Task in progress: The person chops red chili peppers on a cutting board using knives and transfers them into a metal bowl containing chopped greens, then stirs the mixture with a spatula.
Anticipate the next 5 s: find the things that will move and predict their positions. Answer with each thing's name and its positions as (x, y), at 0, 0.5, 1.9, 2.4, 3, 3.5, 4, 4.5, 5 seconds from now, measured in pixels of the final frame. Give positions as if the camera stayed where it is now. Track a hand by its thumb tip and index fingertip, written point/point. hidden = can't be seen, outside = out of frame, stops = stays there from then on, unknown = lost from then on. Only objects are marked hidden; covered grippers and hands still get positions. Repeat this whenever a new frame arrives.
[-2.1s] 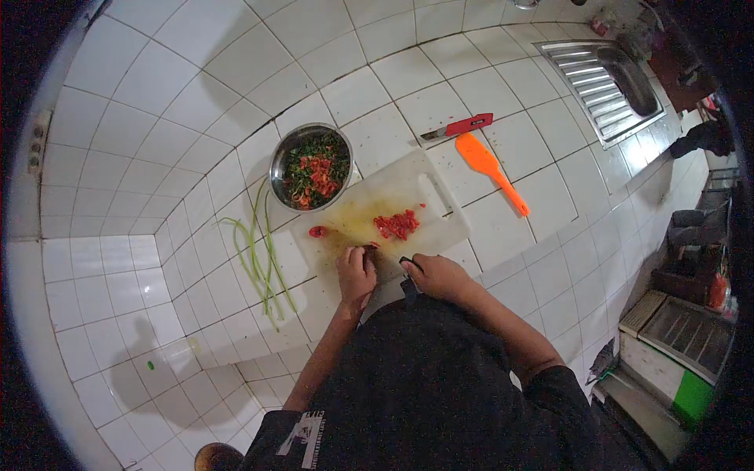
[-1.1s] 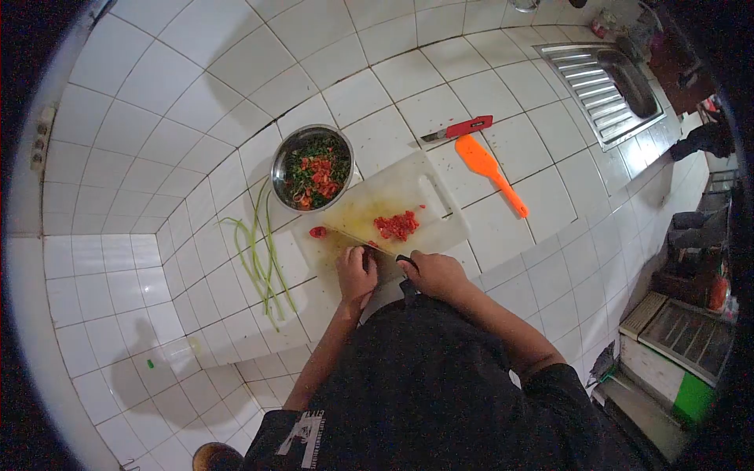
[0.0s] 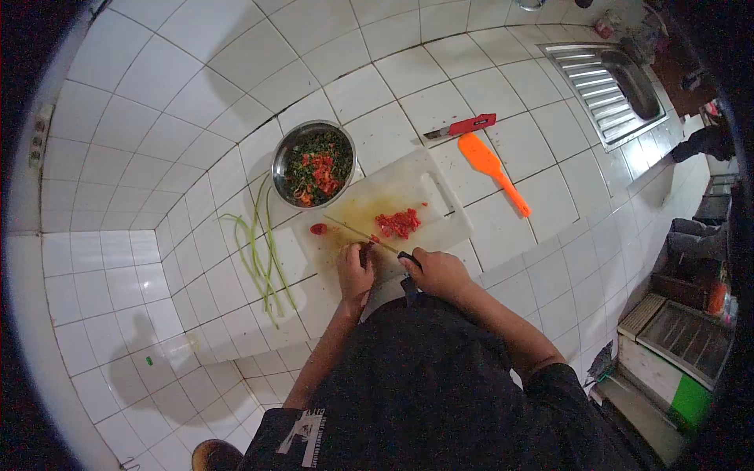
kitchen knife with black handle: (375, 240) (372, 242) (372, 243) (375, 243) (368, 239) (384, 246) (387, 241) (385, 244) (387, 252)
left hand: (368, 255)/(360, 246) (367, 255)/(360, 247) (366, 254)/(359, 245) (366, 255)/(359, 246) (367, 254)/(358, 242) (365, 249)/(356, 238) (364, 249)/(358, 242) (352, 251)/(348, 251) (371, 247)/(360, 236)
right hand: (405, 261)/(421, 263) (404, 263)/(418, 265) (403, 261)/(418, 265) (405, 261)/(419, 266) (395, 258)/(411, 262) (413, 267)/(428, 269) (418, 263)/(433, 266) (415, 267)/(431, 262) (416, 275)/(430, 265)

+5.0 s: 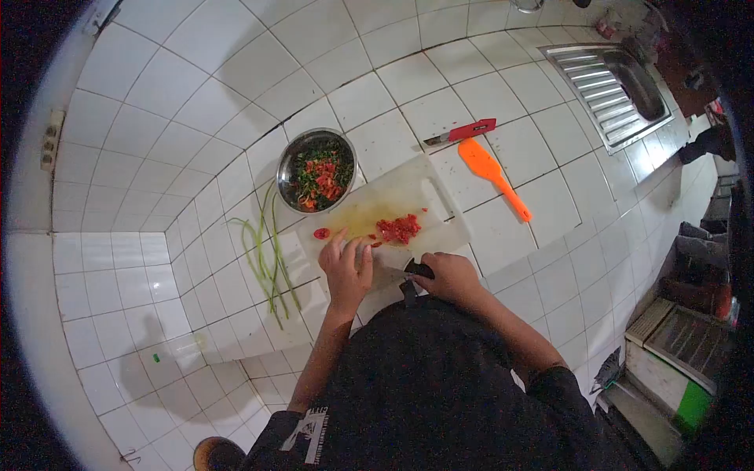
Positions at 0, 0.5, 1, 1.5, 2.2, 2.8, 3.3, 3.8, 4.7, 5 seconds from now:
kitchen knife with black handle: (386, 257) (384, 258) (411, 244) (404, 236) (380, 265) (360, 237) (348, 252) (348, 268) stops
red chili pepper piece: (320, 233) (320, 233) (320, 233) (323, 235) (323, 273) (325, 265) stops
left hand: (370, 251)/(360, 241) (349, 245)/(338, 234) (333, 256)/(324, 248) (332, 240)/(317, 233) (330, 273)/(318, 274) (331, 267)/(318, 264) (335, 272)/(321, 265) stops
right hand: (414, 279)/(429, 269) (412, 281)/(429, 271) (437, 273)/(451, 268) (438, 264)/(444, 261) (411, 276)/(412, 266) (393, 272)/(396, 255) (371, 285)/(385, 281) (371, 284)/(388, 288) (374, 284)/(392, 284) (375, 282)/(393, 284)

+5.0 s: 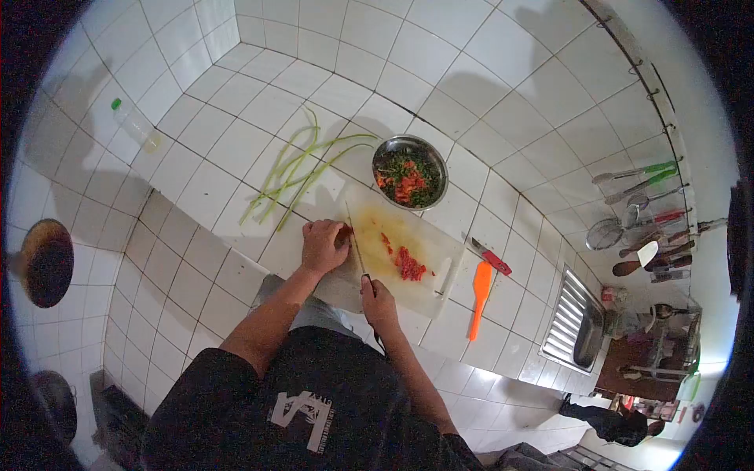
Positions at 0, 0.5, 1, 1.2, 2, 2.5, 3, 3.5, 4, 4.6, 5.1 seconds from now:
kitchen knife with black handle: (358, 251) (358, 254) (358, 242) (364, 243) (370, 260) (374, 270) (364, 240) (364, 245) (356, 248) (349, 226) (371, 256)
right hand: (365, 280)/(367, 292) (364, 277)/(366, 286) (363, 271)/(366, 281) (366, 271)/(367, 282) (376, 288)/(372, 300) (379, 301)/(375, 313) (360, 268)/(362, 277) (360, 276)/(364, 287) (358, 282)/(370, 290) (352, 257)/(365, 267) (368, 283)/(375, 296)

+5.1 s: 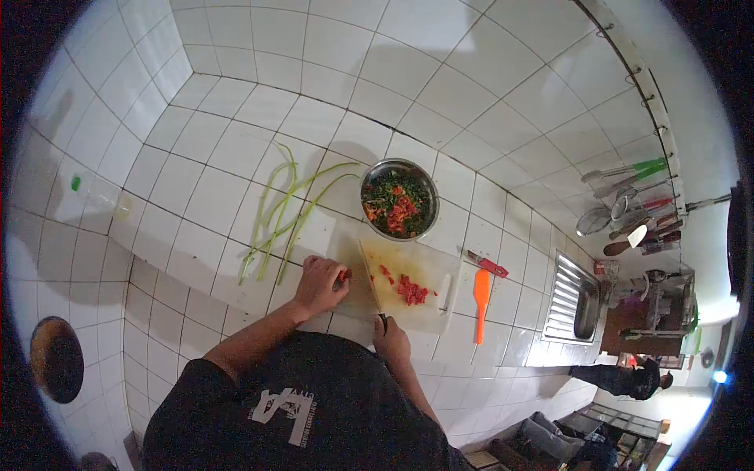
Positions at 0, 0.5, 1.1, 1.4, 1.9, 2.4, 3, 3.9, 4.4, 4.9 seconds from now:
kitchen knife with black handle: (373, 290) (390, 287) (388, 291) (368, 275) (357, 266) (355, 268) (354, 268) (355, 270) (352, 266) (401, 303)
right hand: (377, 318)/(384, 326) (389, 319)/(394, 330) (392, 317)/(394, 325) (376, 304)/(377, 313) (361, 296)/(363, 305) (359, 299)/(361, 308) (357, 300)/(363, 308) (360, 298)/(362, 306) (353, 294)/(360, 304) (398, 327)/(399, 338)

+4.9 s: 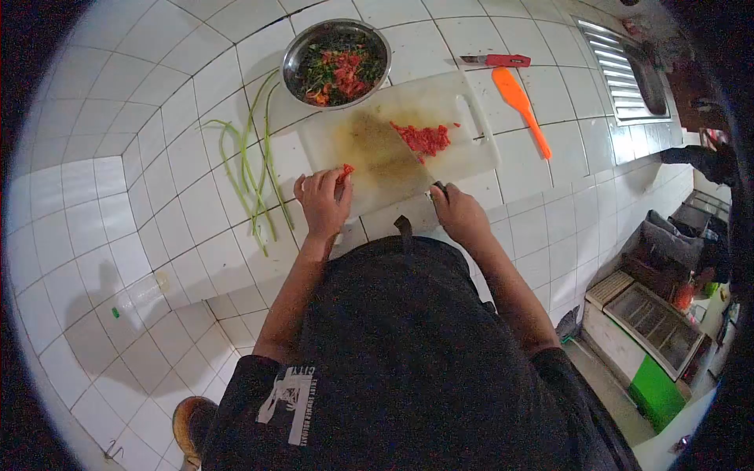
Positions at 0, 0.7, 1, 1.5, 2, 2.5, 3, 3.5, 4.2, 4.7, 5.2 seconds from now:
kitchen knife with black handle: (421, 161) (358, 161) (358, 161) (355, 160) (405, 152) (360, 161) (360, 163) (363, 166) (357, 163) (377, 163) (357, 164)
right hand: (433, 191)/(447, 200) (381, 185)/(395, 198) (380, 184)/(395, 198) (376, 187)/(396, 197) (423, 179)/(432, 196) (386, 187)/(400, 205) (385, 188)/(400, 205) (388, 191)/(406, 207) (373, 185)/(391, 197) (400, 191)/(409, 194) (383, 192)/(396, 197)

